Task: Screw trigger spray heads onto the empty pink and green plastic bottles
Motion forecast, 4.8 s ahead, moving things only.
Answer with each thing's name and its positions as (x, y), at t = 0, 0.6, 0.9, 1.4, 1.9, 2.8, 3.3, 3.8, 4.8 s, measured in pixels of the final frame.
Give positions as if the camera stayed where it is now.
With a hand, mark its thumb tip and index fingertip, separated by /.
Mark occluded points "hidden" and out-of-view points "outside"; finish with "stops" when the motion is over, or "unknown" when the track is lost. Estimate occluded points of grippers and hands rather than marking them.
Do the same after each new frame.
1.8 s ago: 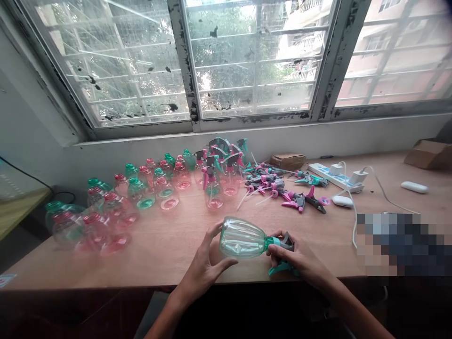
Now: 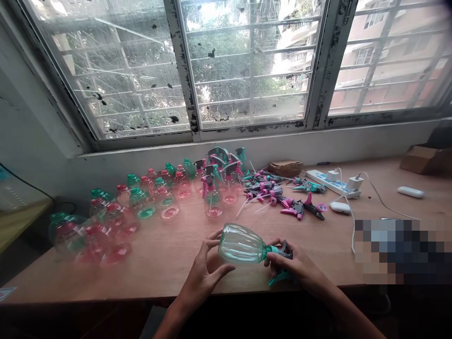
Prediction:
green plastic bottle: (242, 245) (242, 244) (242, 246) (243, 247) (242, 253) (245, 257) (248, 295) (242, 249) (222, 203)
teal and grey trigger spray head: (280, 254) (280, 254) (281, 255) (280, 254) (280, 256) (283, 257) (290, 276) (285, 237) (223, 180)
left hand: (231, 260)/(225, 246) (228, 256)/(227, 244) (228, 257)/(227, 244) (230, 260)/(227, 244) (229, 265)/(218, 229) (240, 291)/(223, 232) outside/(239, 283) (230, 275)/(225, 236) (174, 209)/(173, 198)
right hand: (267, 254)/(268, 251) (267, 253)/(268, 251) (266, 254)/(268, 252) (267, 254)/(269, 254) (266, 257)/(268, 255) (268, 255)/(264, 244) (282, 277)/(274, 268) (273, 237)/(268, 231) (219, 186)/(221, 179)

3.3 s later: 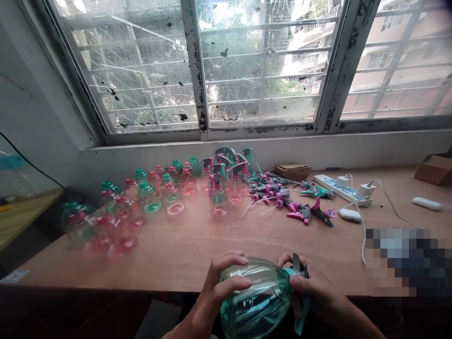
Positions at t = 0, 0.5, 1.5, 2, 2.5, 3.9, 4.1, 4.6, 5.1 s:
green plastic bottle: (254, 296) (249, 249) (229, 202) stops
teal and grey trigger spray head: (298, 280) (295, 240) (231, 179) stops
pink plastic bottle: (173, 200) (173, 200) (173, 200) (174, 206) (220, 252) (252, 254) (255, 258) (249, 254) (249, 249)
pink and grey trigger spray head: (298, 209) (298, 209) (298, 209) (298, 209) (290, 207) (295, 247) (296, 259) (290, 263) (293, 260)
left hand: outside/(248, 283) (236, 274)/(231, 235) (182, 205)/(181, 194) (185, 197)/(182, 190) (234, 256)/(220, 227) (261, 273)/(254, 237) (262, 271)/(246, 234) (248, 264)/(240, 231) (250, 266)/(232, 225)
right hand: (290, 280)/(280, 271) (282, 239)/(276, 233) (226, 185)/(228, 178) (260, 178)/(261, 177) (277, 207)/(275, 202) unknown

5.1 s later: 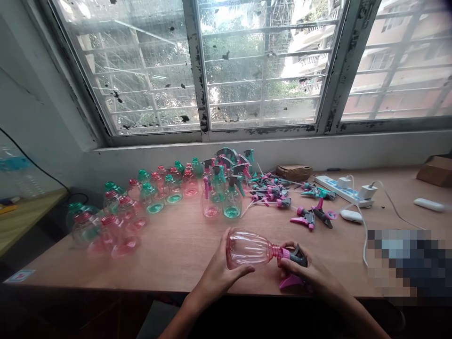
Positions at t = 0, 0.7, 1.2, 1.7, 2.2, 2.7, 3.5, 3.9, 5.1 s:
left hand: (252, 267)/(233, 225) (249, 265)/(239, 230) (251, 269)/(237, 227) (250, 274)/(233, 226) (252, 278)/(235, 226) (254, 277)/(235, 226) (250, 271)/(234, 226) (251, 274)/(235, 227) (252, 276)/(234, 226)

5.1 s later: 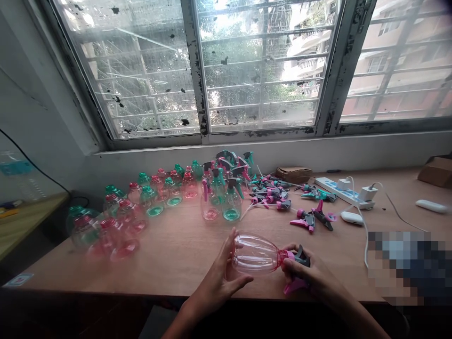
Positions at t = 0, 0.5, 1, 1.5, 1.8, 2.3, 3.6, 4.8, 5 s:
left hand: (251, 280)/(233, 229) (252, 280)/(233, 229) (252, 281)/(232, 230) (254, 286)/(231, 228) (254, 287)/(232, 229) (255, 293)/(236, 232) (252, 283)/(233, 230) stops
right hand: (283, 259)/(283, 256) (282, 261)/(282, 258) (281, 263)/(280, 258) (279, 267)/(279, 259) (281, 265)/(280, 259) (282, 264)/(281, 260) (280, 268)/(280, 261) (282, 264)/(281, 261) (282, 263)/(280, 259)

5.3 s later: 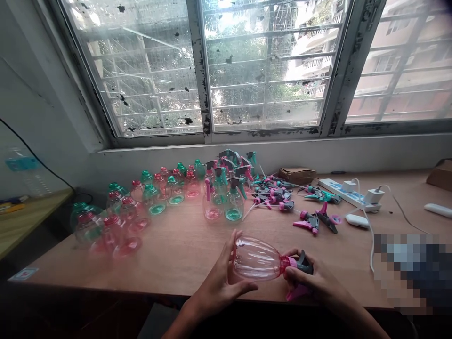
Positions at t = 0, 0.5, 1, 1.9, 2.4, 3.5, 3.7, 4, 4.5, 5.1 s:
left hand: (255, 288)/(237, 230) (254, 284)/(236, 230) (254, 285)/(236, 230) (253, 284)/(237, 230) (249, 281)/(236, 231) (254, 287)/(234, 230) (249, 279)/(236, 231) (254, 286)/(235, 230) (254, 286)/(234, 229) (251, 277)/(237, 230)

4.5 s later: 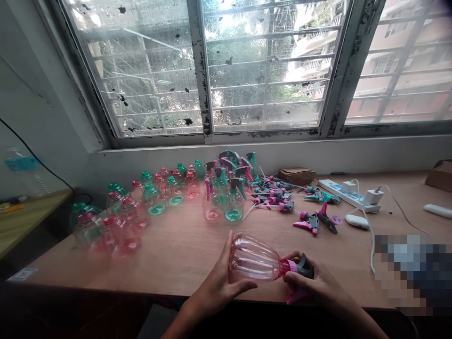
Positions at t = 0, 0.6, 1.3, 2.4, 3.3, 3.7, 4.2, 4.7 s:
left hand: (255, 286)/(234, 229) (251, 277)/(237, 230) (252, 280)/(236, 230) (256, 290)/(235, 228) (257, 291)/(235, 230) (254, 283)/(237, 231) stops

